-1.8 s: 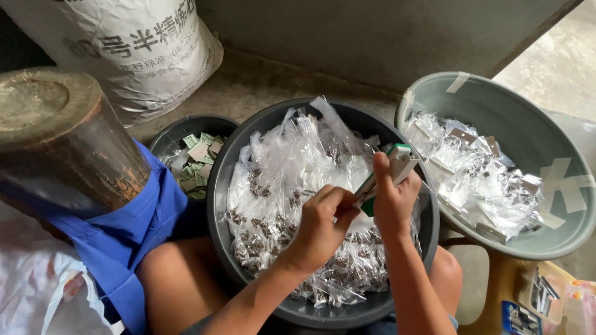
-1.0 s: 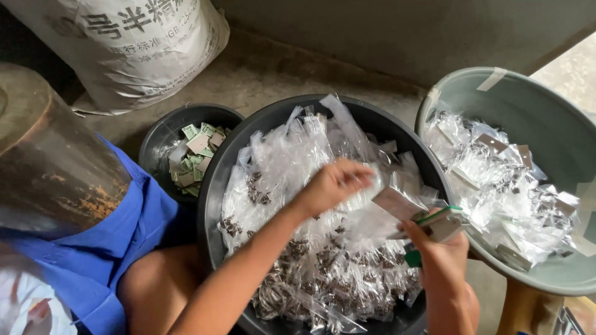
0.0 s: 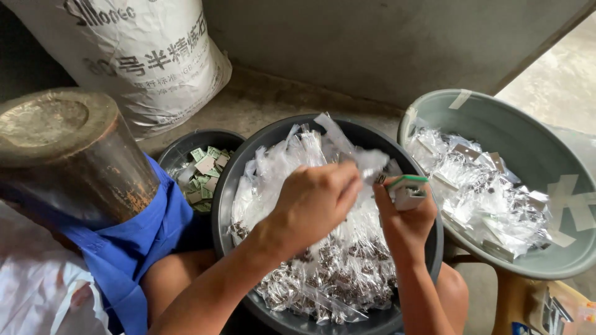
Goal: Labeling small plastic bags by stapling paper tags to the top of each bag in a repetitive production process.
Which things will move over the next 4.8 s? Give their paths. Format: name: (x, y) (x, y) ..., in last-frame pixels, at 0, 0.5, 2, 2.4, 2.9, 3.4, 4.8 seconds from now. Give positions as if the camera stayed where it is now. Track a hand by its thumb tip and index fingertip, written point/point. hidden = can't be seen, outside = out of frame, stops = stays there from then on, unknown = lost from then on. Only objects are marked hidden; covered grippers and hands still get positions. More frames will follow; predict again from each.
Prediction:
green and silver stapler: (407, 191) (418, 210) (381, 180) (372, 180) (388, 193) (395, 220) (382, 219)
paper tag with clear plastic bags: (379, 180) (369, 218) (351, 215) (349, 217) (343, 224) (352, 209) (350, 214)
small clear plastic bag: (367, 166) (364, 220) hidden hidden hidden hidden hidden
left hand: (362, 188)/(354, 192) (367, 200)/(386, 204) (351, 219)/(346, 214) (358, 220)/(345, 214) (339, 225)/(333, 217) (347, 205)/(331, 198) (336, 220)/(341, 216)
right hand: (379, 185)/(387, 184) (379, 203)/(394, 196) (374, 162)/(375, 182) (361, 162)/(365, 184) (401, 164)/(389, 182) (373, 218)/(383, 213) (365, 219)/(377, 216)

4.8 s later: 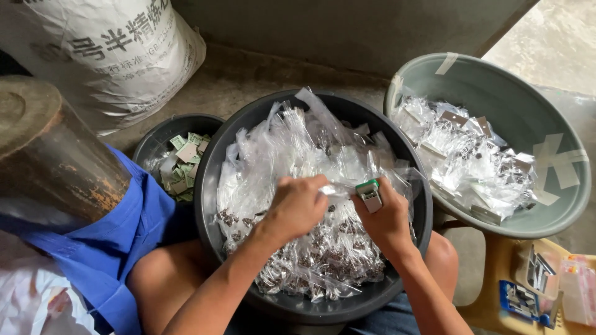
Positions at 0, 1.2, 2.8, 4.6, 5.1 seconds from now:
green and silver stapler: (370, 195) (399, 195) (519, 235) hidden hidden
paper tag with clear plastic bags: (337, 193) (357, 205) hidden hidden hidden
left hand: (323, 201)/(328, 196) (379, 237)/(378, 217) (285, 258)/(291, 253) (183, 170)/(177, 172) (172, 159)/(166, 162)
right hand: (353, 197)/(365, 193) (378, 205)/(386, 194) (513, 211)/(514, 205) unknown

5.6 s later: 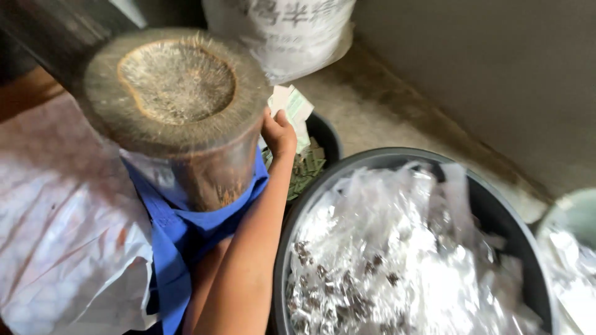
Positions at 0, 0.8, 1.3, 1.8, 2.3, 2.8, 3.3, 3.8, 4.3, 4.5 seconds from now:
stack of green paper tags: (292, 110) outside stops
green printed paper tag with clear plastic bags: hidden outside (385, 329) outside outside outside outside outside outside outside
left hand: (279, 112)/(271, 112) outside outside/(386, 334) (465, 289)/(454, 289) (475, 300)/(453, 293) outside outside outside outside outside

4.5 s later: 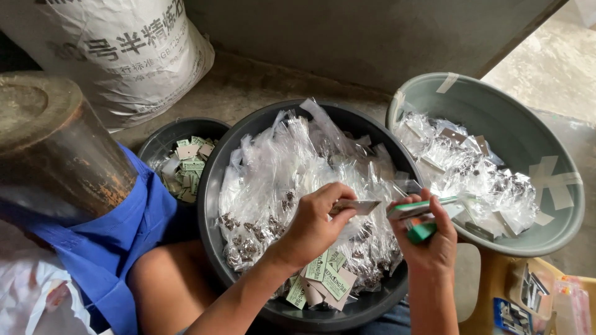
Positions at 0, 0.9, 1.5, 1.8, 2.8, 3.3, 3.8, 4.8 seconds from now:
green and silver stapler: (421, 214) (389, 204) (379, 205) (387, 208) (385, 204) (413, 206) (426, 211) (432, 199)
green printed paper tag with clear plastic bags: (357, 207) (359, 223) (347, 221) (348, 211) (352, 224) (373, 207) (388, 204) (375, 202)
small clear plastic bag: hidden hidden hidden hidden hidden hidden (284, 169) (360, 213)
left hand: (357, 215)/(357, 199) (364, 231)/(360, 226) (354, 227)/(353, 213) (347, 217)/(350, 206) (364, 236)/(359, 217) (317, 169)/(320, 157) (286, 170)/(286, 180) (367, 203)/(372, 194)
right hand: (434, 199)/(424, 194) (400, 189)/(389, 201) (373, 190)/(372, 197) (374, 207)/(385, 186) (394, 181)/(384, 199) (383, 207)/(395, 201) (405, 206)/(415, 206) (386, 199)/(400, 194)

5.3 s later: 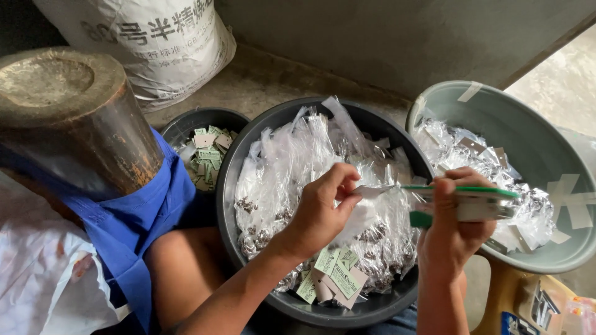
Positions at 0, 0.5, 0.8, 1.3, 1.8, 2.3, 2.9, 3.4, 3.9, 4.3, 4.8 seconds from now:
green and silver stapler: (463, 203) (390, 189) (432, 201) (423, 210) (427, 214) (405, 197) (426, 206) (431, 200) (394, 174) (388, 181) (418, 179)
green printed paper tag with clear plastic bags: (369, 195) (365, 217) (351, 205) (387, 197) (384, 197) (367, 177) (387, 202) (357, 197) (354, 203) (347, 201) (327, 189)
small clear plastic bag: hidden hidden hidden hidden (310, 138) (375, 142) (377, 211) hidden hidden hidden hidden
left hand: (360, 200)/(356, 186) (369, 223)/(367, 219) (348, 208)/(350, 201) (300, 157)/(295, 165) (296, 140)/(297, 146) (334, 172)/(341, 177) (391, 199)/(394, 200) (359, 202)/(366, 186) (368, 209)/(364, 197) (351, 204)/(343, 200) (330, 196)/(319, 190)
right hand: (437, 187)/(447, 184) (383, 171)/(384, 190) (437, 179)/(417, 191) (401, 202)/(414, 205) (405, 207)/(414, 207) (375, 189)/(389, 191) (381, 202)/(401, 201) (412, 184)/(416, 181) (386, 150)/(385, 173) (390, 164)/(386, 181) (428, 159)/(409, 173)

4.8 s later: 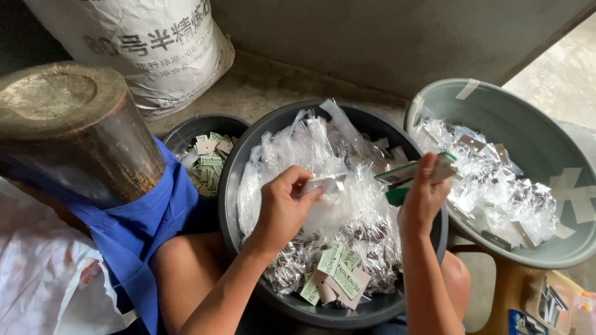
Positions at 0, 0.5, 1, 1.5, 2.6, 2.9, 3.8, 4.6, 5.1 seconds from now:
green and silver stapler: (416, 175) (381, 174) (378, 178) (405, 181) (392, 203) (381, 203) (389, 201) (393, 204) (505, 156)
green printed paper tag with clear plastic bags: (326, 188) (347, 203) (346, 210) (356, 210) (353, 191) (349, 185) (349, 190) (359, 210) (447, 181)
left hand: (329, 195)/(318, 189) (359, 205)/(350, 200) (359, 212)/(349, 203) (351, 207)/(344, 201) (351, 197)/(334, 177) (378, 210)/(335, 162) (334, 206)/(335, 172) (365, 221)/(370, 193) (338, 256)/(345, 247)
right hand: (426, 155)/(407, 169) (375, 151)/(375, 172) (370, 155)/(373, 176) (417, 161)/(402, 172) (364, 201)/(374, 196) (360, 200)/(373, 196) (367, 204)/(379, 200) (376, 213)/(385, 197) (492, 164)/(498, 155)

